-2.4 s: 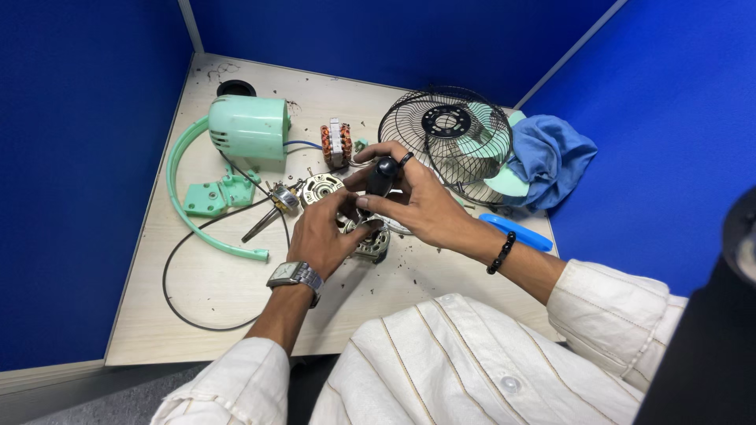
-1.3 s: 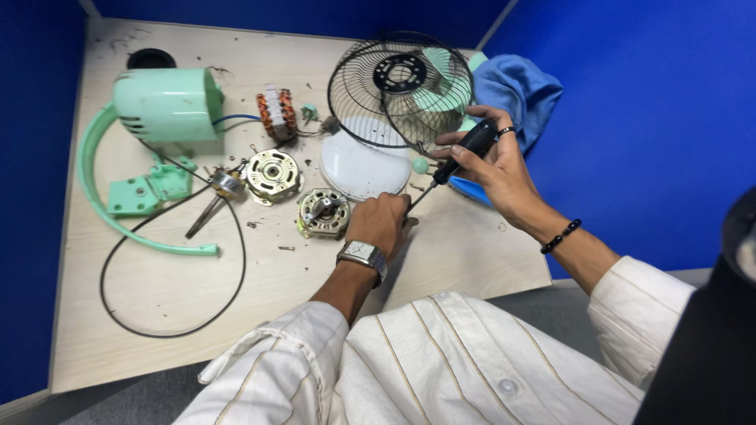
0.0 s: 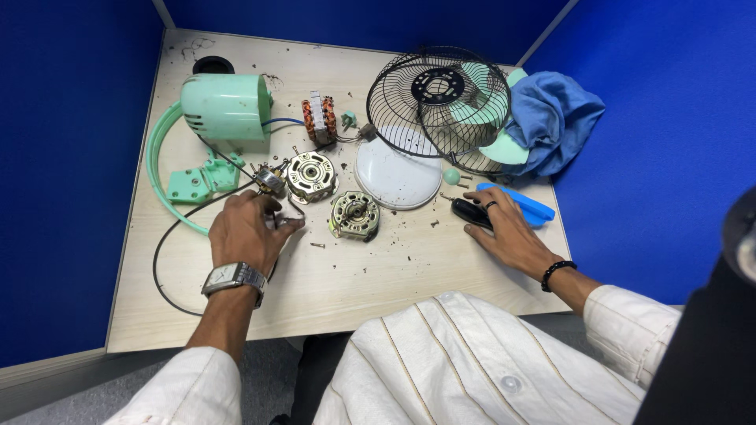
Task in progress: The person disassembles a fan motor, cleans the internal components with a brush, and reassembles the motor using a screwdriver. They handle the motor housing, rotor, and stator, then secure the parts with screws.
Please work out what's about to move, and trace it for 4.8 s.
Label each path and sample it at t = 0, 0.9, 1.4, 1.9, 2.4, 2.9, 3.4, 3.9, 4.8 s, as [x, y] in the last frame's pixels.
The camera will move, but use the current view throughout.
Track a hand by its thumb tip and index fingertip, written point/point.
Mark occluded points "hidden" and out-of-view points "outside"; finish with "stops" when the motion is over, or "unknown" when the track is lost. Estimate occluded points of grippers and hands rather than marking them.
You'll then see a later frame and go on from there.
black-handled screwdriver: [472, 214] [426, 192] stops
blue scrub brush: [526, 205] [335, 208] [306, 178] [335, 189] [329, 196] [347, 188] [314, 155] [327, 185] [336, 183]
bent metal link arm: [295, 209] [281, 197] stops
left hand: [303, 227]/[279, 207] [377, 241]/[342, 197] [377, 240]/[349, 202] [380, 240]/[351, 201] [380, 241]/[350, 202] [381, 242]/[351, 203] [381, 238]/[353, 202] [378, 239]/[351, 204] [381, 243]/[352, 208]
right hand: [466, 229]/[468, 196] [389, 244]/[387, 199] [369, 219]/[374, 181] [383, 232]/[389, 193] [373, 238]/[379, 196] [397, 229]/[404, 192] [373, 216]/[382, 179] [381, 224]/[384, 187] [382, 221]/[387, 188]

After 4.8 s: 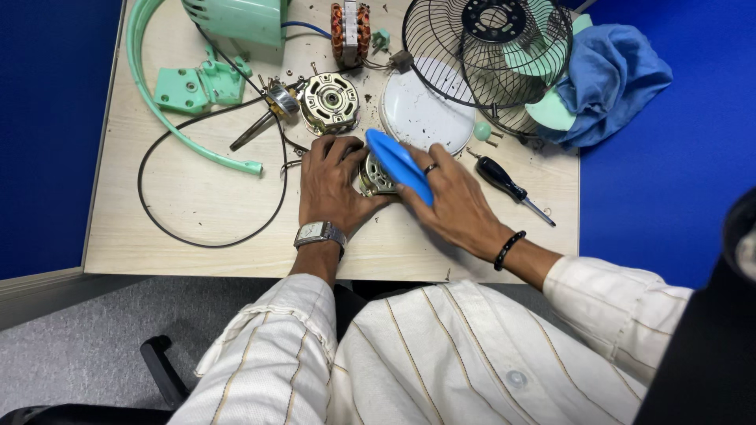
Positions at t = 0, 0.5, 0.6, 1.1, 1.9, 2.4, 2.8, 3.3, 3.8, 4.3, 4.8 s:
blue scrub brush: [399, 168] [391, 182] [420, 155] [418, 172] [452, 158] [410, 173] [383, 165] [450, 78] [393, 89] [434, 83] [527, 218]
round metal motor housing: [377, 172] [375, 170] [383, 167] [381, 168] [383, 168] [375, 169] [367, 171] [383, 168] [380, 168] [385, 164] [397, 169]
bent metal link arm: [293, 142] [293, 142] [293, 142] [293, 142] [293, 142] [293, 142] [293, 142] [293, 142] [293, 142] [293, 142] [328, 144]
left hand: [393, 202]/[364, 156] [393, 199]/[364, 152] [392, 200]/[363, 152] [387, 196]/[364, 151] [391, 201]/[363, 153] [389, 199]/[362, 151] [385, 201]/[364, 154] [393, 199]/[364, 153] [392, 200]/[365, 153] [392, 199]/[365, 150] [353, 187]/[329, 142]
right hand: [400, 179]/[409, 138] [409, 187]/[417, 144] [413, 179]/[426, 136] [409, 203]/[418, 163] [454, 154]/[441, 160] [411, 187]/[418, 155] [371, 171]/[386, 118] [431, 105]/[461, 68] [388, 115]/[408, 72] [421, 105]/[447, 66] [514, 234]/[529, 199]

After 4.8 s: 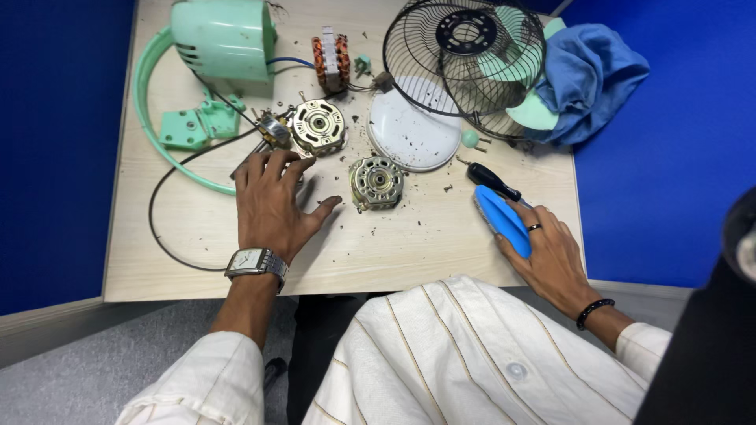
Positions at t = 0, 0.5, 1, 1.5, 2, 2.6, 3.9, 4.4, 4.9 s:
small black crank piece with metal tab: hidden [294, 179] [373, 170] [375, 168] [360, 174] [341, 180] [374, 182] stops
bent metal link arm: [300, 166] [329, 164] [357, 162] [364, 173] [371, 183] [391, 150] [400, 175] [399, 171] hidden
left hand: [333, 206]/[307, 166] [307, 187]/[298, 173] [372, 180]/[366, 156] [373, 180]/[369, 161] [368, 215]/[346, 167] [345, 190]/[351, 172] [364, 204]/[364, 183] [364, 200]/[361, 181] [385, 213]/[363, 158]
right hand: [499, 239]/[511, 203] [494, 241]/[518, 203] [408, 192]/[406, 160] [394, 185]/[387, 161] [396, 184]/[398, 177] [410, 167]/[409, 160] [397, 181]/[391, 173] [395, 182]/[391, 169] [485, 171]/[487, 159]

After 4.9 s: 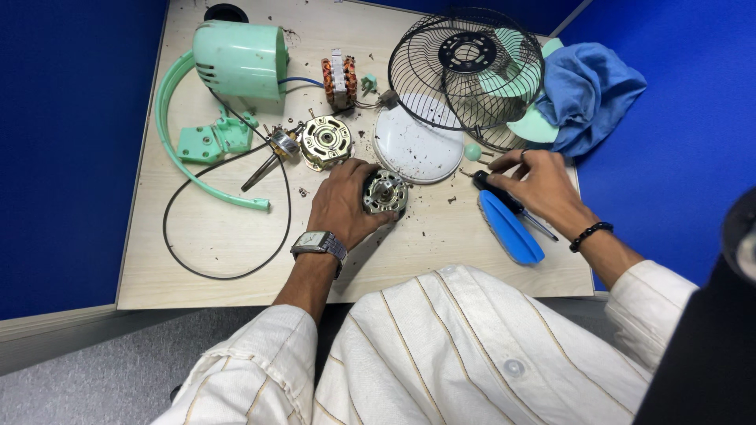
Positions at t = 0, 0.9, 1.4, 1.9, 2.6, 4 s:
black-handled screwdriver: [510, 202] [510, 202] [510, 202] [510, 202] [510, 202] [495, 176]
round metal motor housing: [384, 195] [391, 206] stops
left hand: [395, 221]/[374, 169] [390, 208]/[381, 190] [389, 208]/[382, 192] [390, 212]/[383, 193] [389, 210]/[382, 193] [396, 202]/[387, 188]
right hand: [492, 181]/[494, 169] [458, 208]/[458, 202] [455, 210]/[458, 205] [408, 192]/[409, 190] [400, 195]/[408, 192] [485, 183]/[502, 171]

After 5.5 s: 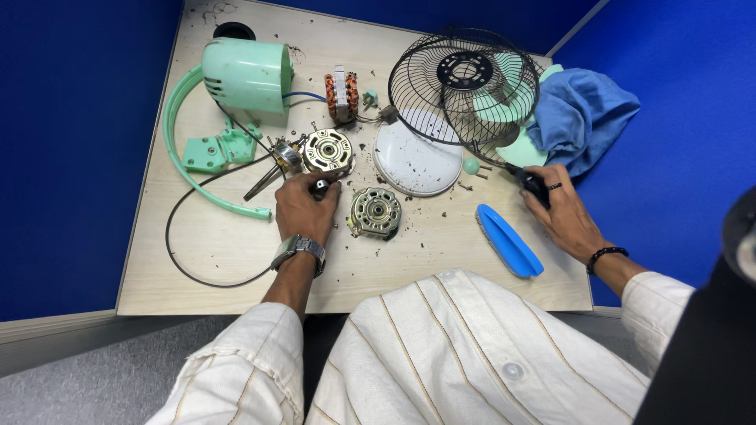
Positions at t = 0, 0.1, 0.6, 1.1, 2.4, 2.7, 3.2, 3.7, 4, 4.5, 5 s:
black-handled screwdriver: [532, 184] [523, 198] [528, 145] [484, 143] [408, 189] [408, 190] [406, 193] [411, 189] [410, 193] [416, 177] [451, 117]
round metal motor housing: [374, 213] [374, 213] [385, 222] [386, 221] [389, 226] [385, 226] stops
small black crank piece with metal tab: [319, 187] [319, 190] [373, 209] stops
left hand: [337, 186]/[330, 177] [338, 188]/[329, 179] [387, 211]/[381, 202] [391, 214]/[384, 204] [388, 217]/[380, 204] [388, 221]/[378, 204] [391, 223]/[377, 202] [391, 223]/[374, 202] [392, 222]/[375, 204] [388, 219]/[374, 202] [390, 217]/[381, 203]
right hand: [525, 199]/[530, 177] [516, 208]/[519, 181] [512, 156]/[520, 124] [472, 152]/[474, 120] [390, 207]/[415, 208] [388, 208]/[408, 210] [388, 210]/[405, 209] [391, 208]/[408, 210] [387, 210]/[400, 206] [392, 195]/[405, 194] [451, 113]/[445, 80]

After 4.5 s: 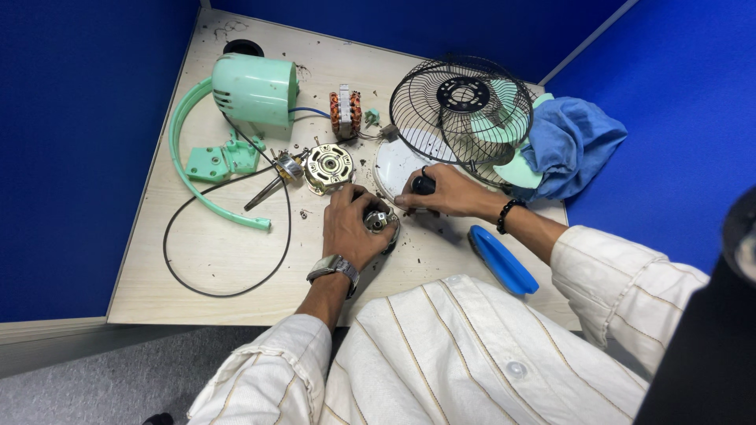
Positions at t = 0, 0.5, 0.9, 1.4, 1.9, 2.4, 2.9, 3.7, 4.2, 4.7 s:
black-handled screwdriver: [423, 187] [462, 129] [442, 163] [434, 166] [416, 173] [418, 166] [418, 169] [425, 179] [430, 168] [442, 177]
left hand: [392, 228]/[379, 211] [393, 226]/[385, 212] [395, 224]/[387, 211] [396, 225]/[389, 212] [395, 223]/[390, 210] [396, 224]/[392, 212] [399, 223]/[390, 210] [399, 226]/[397, 210] stops
right hand: [397, 204]/[409, 205] [460, 128]/[455, 97] [443, 161]/[449, 130] [431, 172]/[438, 127] [412, 187]/[404, 136] [416, 178]/[407, 132] [414, 189]/[407, 123] [406, 212]/[404, 196] [411, 204]/[405, 169] [409, 198]/[427, 177]

